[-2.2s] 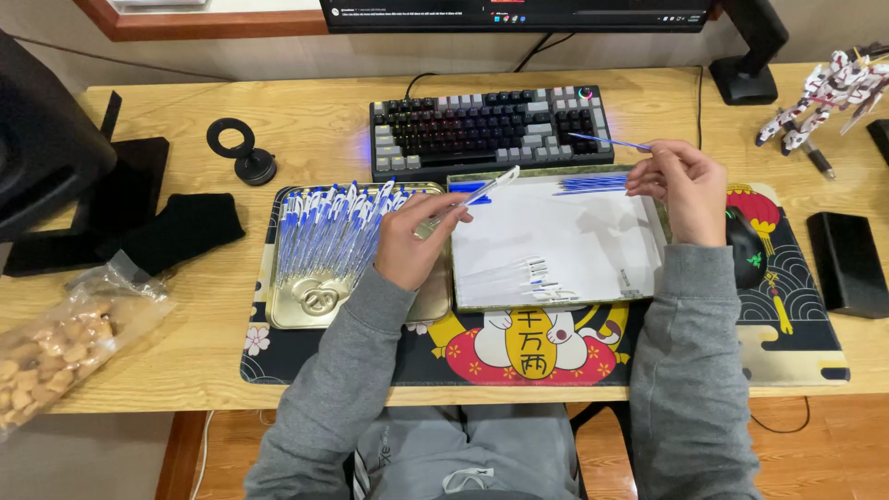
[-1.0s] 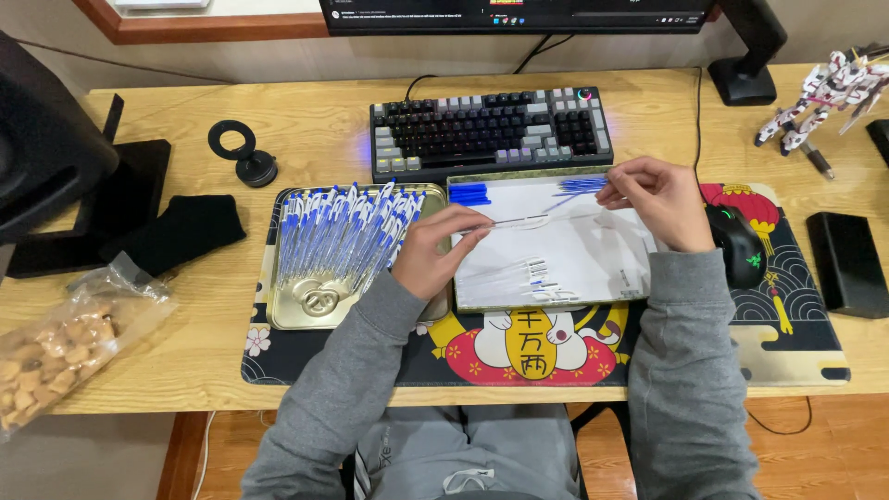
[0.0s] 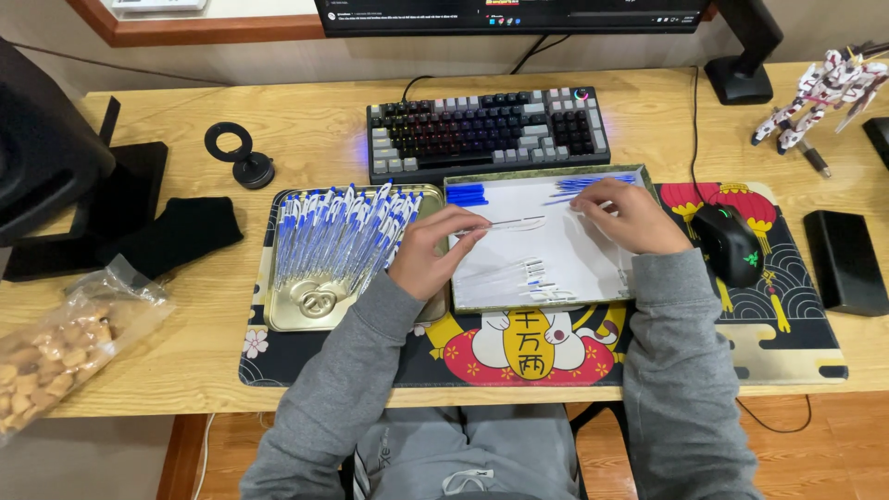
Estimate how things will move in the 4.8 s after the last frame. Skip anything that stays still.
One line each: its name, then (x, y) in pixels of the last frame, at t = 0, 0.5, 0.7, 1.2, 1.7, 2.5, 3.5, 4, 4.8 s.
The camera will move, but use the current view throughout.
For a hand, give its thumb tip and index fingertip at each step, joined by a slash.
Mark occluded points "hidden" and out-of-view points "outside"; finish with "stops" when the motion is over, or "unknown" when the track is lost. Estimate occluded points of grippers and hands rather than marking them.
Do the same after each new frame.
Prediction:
clear pen barrel with white clip: (501, 224) (502, 224) (502, 230) (497, 240) (501, 242) (509, 259) (504, 262) (507, 268) hidden
left hand: (483, 231)/(491, 225) (482, 230)/(490, 225) (481, 235)/(489, 227) (477, 239)/(483, 239) (479, 243)/(486, 239) (494, 259)/(497, 255) (493, 271)/(490, 268) (493, 280)/(493, 271) (491, 272)/(479, 281)
right hand: (580, 206)/(574, 205) (582, 199)/(574, 195) (555, 220)/(541, 210) (534, 251)/(522, 238) (533, 254)/(522, 241) (596, 252)/(598, 244) (533, 236)/(535, 237) (536, 229)/(532, 215) (519, 262)/(524, 271)

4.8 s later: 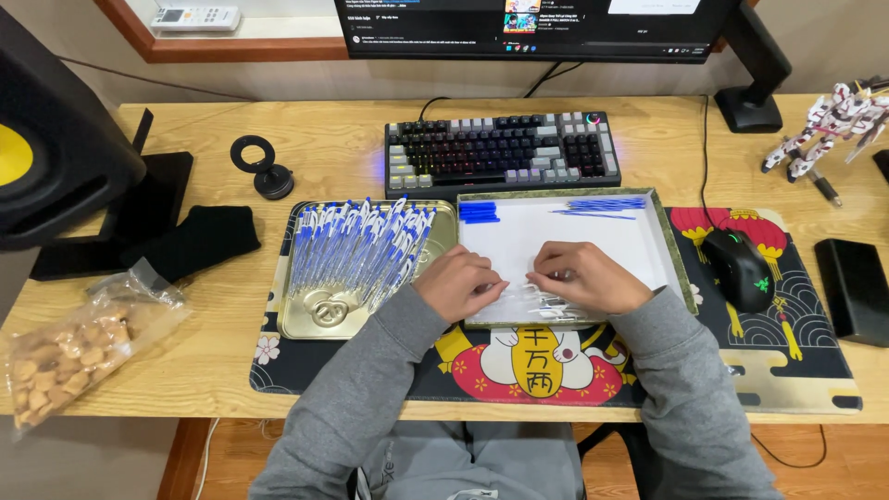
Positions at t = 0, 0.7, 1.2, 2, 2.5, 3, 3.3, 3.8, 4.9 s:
clear pen with white clip: hidden hidden (441, 239) (442, 238) (496, 238) (497, 241) (496, 239) (497, 235) (507, 251)
left hand: (503, 287)/(490, 295) (477, 239)/(480, 242) (447, 252)/(431, 241) (444, 241)/(437, 234) (489, 247)/(502, 234) (493, 252)/(504, 236) (494, 251)/(505, 238) (497, 253)/(505, 222) (501, 254)/(514, 239)
right hand: (530, 278)/(535, 286) (530, 272)/(532, 282) (529, 271)/(528, 275) (528, 274)/(527, 276) (507, 285)/(503, 292) (508, 287)/(510, 298) (500, 287)/(511, 298) (492, 293)/(508, 299) (572, 223)/(580, 261)

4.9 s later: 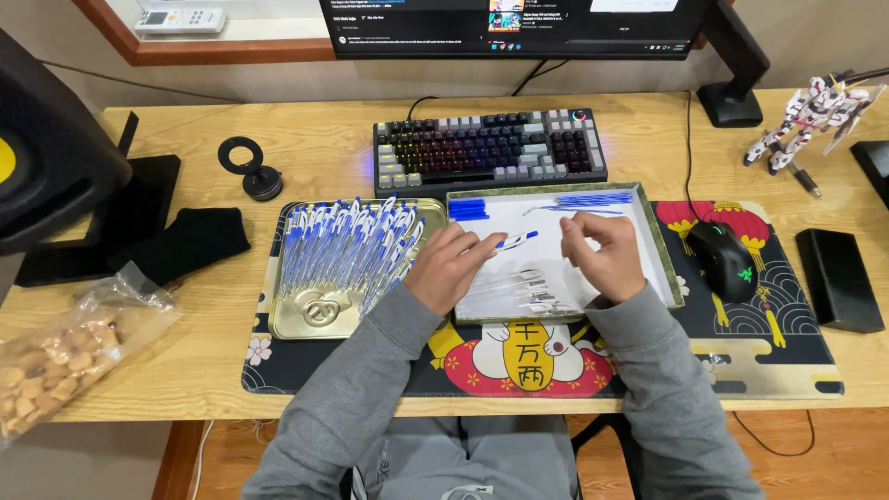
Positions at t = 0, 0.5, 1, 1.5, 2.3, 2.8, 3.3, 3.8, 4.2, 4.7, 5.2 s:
clear pen with white clip: (497, 249) (508, 261) (491, 261) (491, 263) (488, 256) (491, 254) (484, 252) (476, 248) (475, 247) (473, 244) (461, 235)
short blue pen plunger: hidden (532, 252) (563, 231) (588, 223) (588, 224) (587, 225) (587, 225) (574, 226) (572, 221) (569, 214) (484, 244)
left hand: (491, 252)/(503, 236) (501, 263)/(513, 252) (490, 255)/(499, 269) (491, 260)/(501, 265) (487, 258)/(496, 263) (487, 256)/(499, 259) (484, 253)/(493, 256) (479, 249)/(486, 251) (478, 247)/(484, 249) (474, 245)/(482, 246) (460, 234)/(465, 241)
right hand: (560, 219)/(569, 257) (543, 234)/(559, 271) (580, 217)/(575, 246) (600, 231)/(597, 222) (586, 228)/(585, 222) (509, 270)/(507, 259) (500, 274)/(501, 266) (572, 235)/(578, 237) (575, 230)/(577, 221) (576, 228)/(572, 222) (487, 252)/(481, 255)

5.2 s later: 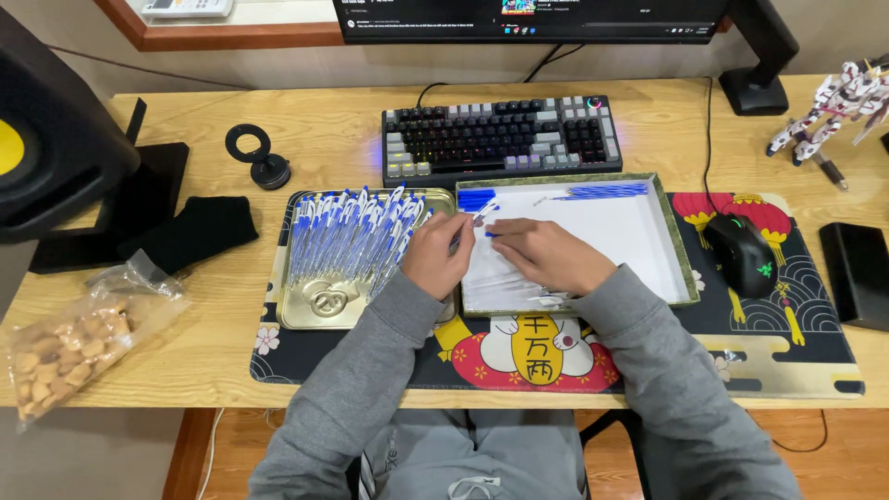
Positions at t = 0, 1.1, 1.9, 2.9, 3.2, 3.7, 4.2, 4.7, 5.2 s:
clear pen with white clip: (469, 225) (466, 215) (466, 215) (463, 214) (461, 213) (466, 214) (466, 214) (496, 244) (497, 233)
small metal spring: (539, 201) (539, 201) hidden hidden hidden hidden (631, 272) hidden hidden
left hand: (469, 224)/(474, 232) (463, 216)/(471, 222) (465, 217)/(471, 224) (461, 214)/(468, 219) (460, 213)/(467, 217) (465, 218)/(471, 214) (465, 218)/(472, 217) (498, 247)/(508, 236) (490, 235)/(496, 225)
right hand: (496, 243)/(490, 246) (488, 244)/(487, 245) (545, 219)/(541, 201) (554, 224)/(547, 219) (566, 234)/(557, 228) (637, 282)/(616, 270) (643, 281)/(632, 275) (541, 234)/(529, 216) (520, 241)/(510, 231)

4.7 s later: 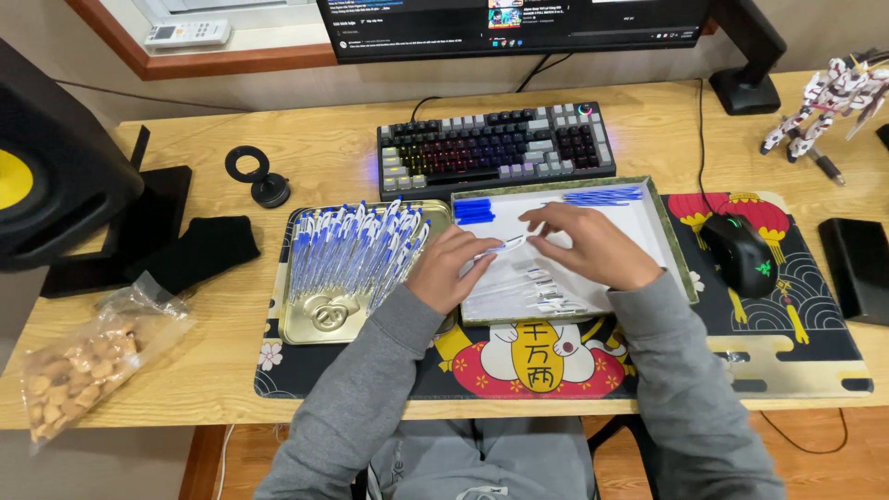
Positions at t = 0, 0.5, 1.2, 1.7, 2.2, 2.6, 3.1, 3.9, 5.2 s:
clear pen with white clip: (489, 253) (490, 242) (497, 234) (489, 213) (478, 194) (478, 197) (480, 197) (507, 250) (520, 252)
thin blue ink refill: hidden hidden (538, 238) (562, 204) (573, 204) (582, 221) (578, 212) hidden hidden
left hand: (491, 255)/(501, 244) (483, 243)/(488, 234) (474, 234)/(480, 223) (461, 226)/(465, 214) (452, 220)/(455, 210) (455, 220)/(456, 212) (455, 222)/(457, 211) (482, 246)/(489, 243) (491, 258)/(494, 250)
right hand: (533, 241)/(520, 223) (513, 248)/(503, 239) (531, 246)/(522, 232) (576, 213)/(564, 203) (592, 214)/(580, 204) (606, 224)/(600, 214) (581, 227)/(578, 220) (544, 257)/(527, 240) (570, 244)/(564, 236)

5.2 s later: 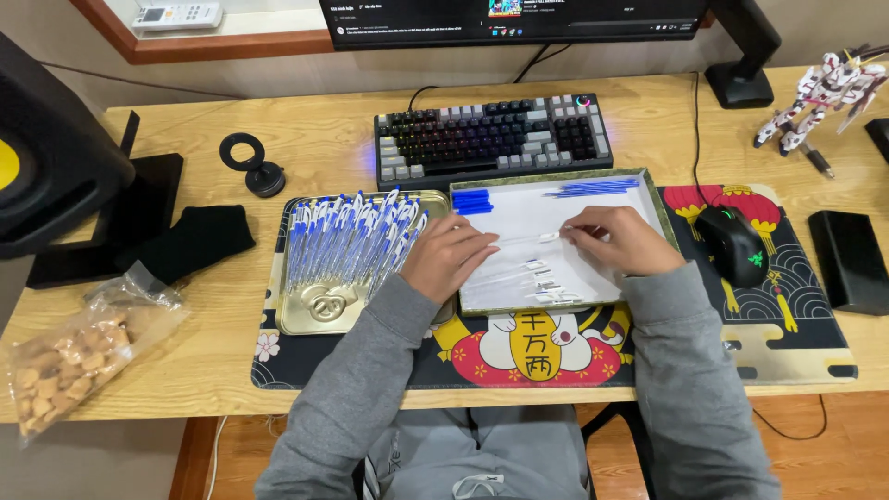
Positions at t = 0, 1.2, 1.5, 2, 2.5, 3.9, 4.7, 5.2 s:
clear pen with white clip: (520, 242) (523, 269) hidden hidden hidden hidden hidden hidden
left hand: (491, 248)/(495, 240) (491, 281)/(495, 279) (491, 281)/(492, 279) (492, 281)/(489, 278) (490, 282)/(489, 279) (505, 297)/(502, 258) (497, 284)/(505, 253) (498, 280)/(508, 268)
right hand: (569, 234)/(563, 227) (555, 238)/(555, 239) (531, 250)/(535, 257) (552, 244)/(556, 247) (566, 283)/(562, 270) (557, 281)/(546, 274) (551, 265)/(537, 256) (630, 278)/(645, 285)

